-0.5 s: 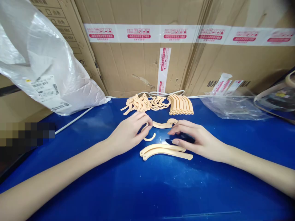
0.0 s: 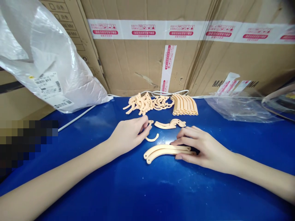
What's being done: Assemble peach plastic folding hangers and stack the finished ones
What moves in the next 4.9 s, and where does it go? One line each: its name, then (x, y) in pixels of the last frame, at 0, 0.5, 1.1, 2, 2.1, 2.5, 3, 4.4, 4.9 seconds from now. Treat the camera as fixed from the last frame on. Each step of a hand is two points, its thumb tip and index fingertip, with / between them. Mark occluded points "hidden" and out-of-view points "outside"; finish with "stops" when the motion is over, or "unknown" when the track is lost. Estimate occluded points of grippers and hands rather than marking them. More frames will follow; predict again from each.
peach plastic hanger hook: (147, 138) (147, 138) (147, 138) (140, 133) (140, 132) (136, 128) (155, 128) (193, 117) (194, 118)
long curved peach hanger arm: (171, 152) (171, 152) (171, 152) (171, 152) (171, 152) (171, 152) (171, 152) (171, 152) (169, 145)
left hand: (151, 126)/(145, 131) (168, 110)/(162, 118) (142, 125)/(135, 131) (141, 129)/(136, 133) (140, 127)/(136, 132) (141, 114)/(137, 127) (154, 126)/(143, 141) (160, 154)/(153, 149) (160, 149)/(153, 149)
right hand: (177, 159)/(172, 147) (176, 153)/(174, 145) (175, 150)/(173, 143) (175, 151)/(172, 140) (175, 150)/(172, 140) (174, 151)/(172, 140) (180, 141)/(174, 126) (186, 128)/(189, 131) (182, 129)/(182, 132)

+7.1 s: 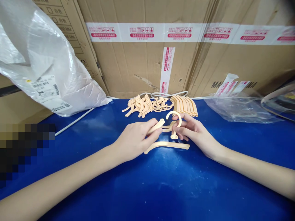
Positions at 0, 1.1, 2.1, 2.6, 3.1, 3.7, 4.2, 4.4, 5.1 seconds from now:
long curved peach hanger arm: (150, 131) (153, 139) (153, 140) (153, 139) (152, 139) (152, 138) (152, 139) stops
left hand: (161, 129)/(152, 136) (160, 142)/(160, 140) (162, 144)/(167, 139) (162, 144)/(167, 138) (162, 143)/(166, 138) (160, 143)/(168, 136) (159, 143)/(166, 136) (161, 144)/(167, 136) (164, 145)/(167, 140)
right hand: (174, 129)/(172, 121) (175, 128)/(178, 121) (176, 130)/(175, 121) (174, 129)/(178, 122) (174, 132)/(179, 122) (175, 129)/(178, 117) (174, 130)/(176, 118) (174, 128)/(176, 117) (174, 128)/(173, 115)

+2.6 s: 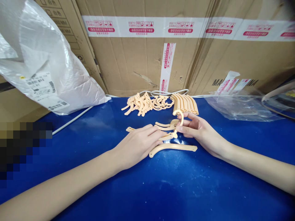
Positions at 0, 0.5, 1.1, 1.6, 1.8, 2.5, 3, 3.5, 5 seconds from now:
peach plastic hanger hook: (182, 119) (183, 120) (183, 119) (182, 120) (182, 120) (181, 119) (181, 120) (182, 120) (153, 114)
long curved peach hanger arm: (153, 138) (152, 137) (152, 137) (152, 138) (153, 138) (154, 140) (154, 140) (154, 140) (137, 145)
left hand: (163, 142)/(168, 137) (163, 142)/(167, 137) (161, 142)/(168, 135) (160, 141)/(167, 134) (162, 143)/(168, 134) (165, 144)/(167, 139) (165, 144)/(167, 140) (165, 145)/(169, 139) (155, 129)/(157, 129)
right hand: (176, 128)/(179, 120) (176, 130)/(180, 120) (177, 127)/(179, 115) (175, 128)/(178, 116) (176, 126)/(177, 115) (175, 127)/(174, 113) (175, 127)/(174, 113) (175, 128)/(175, 115) (172, 144)/(167, 144)

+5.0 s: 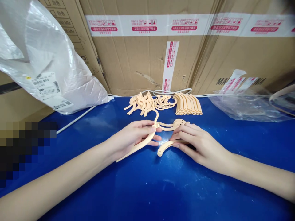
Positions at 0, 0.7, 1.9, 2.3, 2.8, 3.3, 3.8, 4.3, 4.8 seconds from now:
peach plastic hanger hook: (157, 114) (162, 118) (170, 119) (170, 118) (169, 118) (171, 120) (178, 125) stops
long curved peach hanger arm: (140, 145) (140, 147) (147, 154) (148, 153) (146, 152) (147, 152) (140, 142) (141, 141) (143, 143)
long curved peach hanger arm: (175, 142) (180, 139) (185, 145) (185, 146) (185, 147) (185, 146) (186, 139) (185, 132) (182, 128)
left hand: (158, 129)/(160, 129) (163, 127)/(164, 133) (173, 139)/(165, 141) (171, 137)/(165, 140) (171, 139)/(166, 141) (172, 141)/(166, 143) (170, 146)/(166, 144) (171, 145)/(164, 143) (171, 148)/(166, 145)
right hand: (176, 145)/(171, 145) (177, 143)/(174, 141) (179, 148)/(182, 145) (178, 148)/(181, 146) (178, 149)/(184, 149) (178, 150)/(186, 150) (177, 147)/(184, 144) (187, 136)/(188, 137) (183, 136)/(175, 132)

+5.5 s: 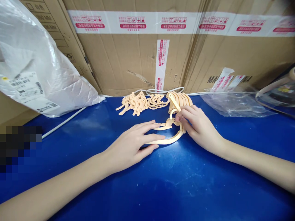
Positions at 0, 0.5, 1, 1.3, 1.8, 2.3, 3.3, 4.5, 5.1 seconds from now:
peach plastic hanger hook: (172, 114) (173, 121) (175, 119) (173, 122) (171, 123) (171, 122) (172, 119) (171, 125) (171, 124)
long curved peach hanger arm: (165, 142) (172, 135) (175, 131) (174, 133) (174, 134) (176, 139) stops
long curved peach hanger arm: (177, 106) (174, 115) (177, 114) (174, 117) (172, 119) (174, 115) (177, 112) (175, 119) (174, 118)
small peach hanger clip: (164, 128) (163, 128) (150, 126) (143, 129) (147, 126) (148, 128) (153, 139) (153, 144) (152, 146)
small peach hanger clip: (166, 123) (166, 123) (151, 120) (147, 121) (147, 122) (142, 126) stops
left hand: (156, 145)/(166, 139) (155, 139)/(162, 125) (150, 136)/(145, 131) (148, 133)/(147, 120) (137, 132)/(148, 124) (143, 129)/(146, 126) (157, 143)/(148, 144) (155, 145)/(144, 146) (155, 146)/(144, 149)
right hand: (181, 118)/(177, 123) (183, 120)/(178, 124) (185, 118)/(180, 122) (181, 119)/(176, 123) (170, 137)/(169, 130) (172, 143)/(170, 141) (170, 143)/(167, 135) (171, 147)/(170, 144) (170, 147)/(169, 142)

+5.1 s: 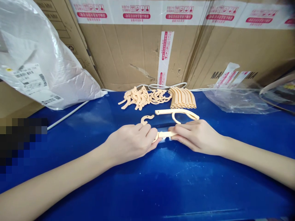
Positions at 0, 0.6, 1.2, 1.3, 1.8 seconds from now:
peach plastic hanger hook: (174, 117) (170, 118) (168, 111) (172, 115) (165, 115)
long curved peach hanger arm: (179, 132) (178, 134) (176, 128) (178, 131) (178, 144)
long curved peach hanger arm: (177, 111) (172, 113) (170, 106) (172, 107) (170, 110)
small peach hanger clip: (156, 137) (156, 140) (151, 135) (152, 137) (155, 154)
left hand: (158, 137)/(147, 140) (161, 144)/(152, 140) (159, 138)/(150, 135) (159, 139)/(150, 137) (160, 159)/(152, 153)
right hand: (173, 138)/(171, 134) (173, 140)/(168, 133) (175, 131)/(175, 116) (178, 124)/(177, 113) (180, 117)/(171, 114)

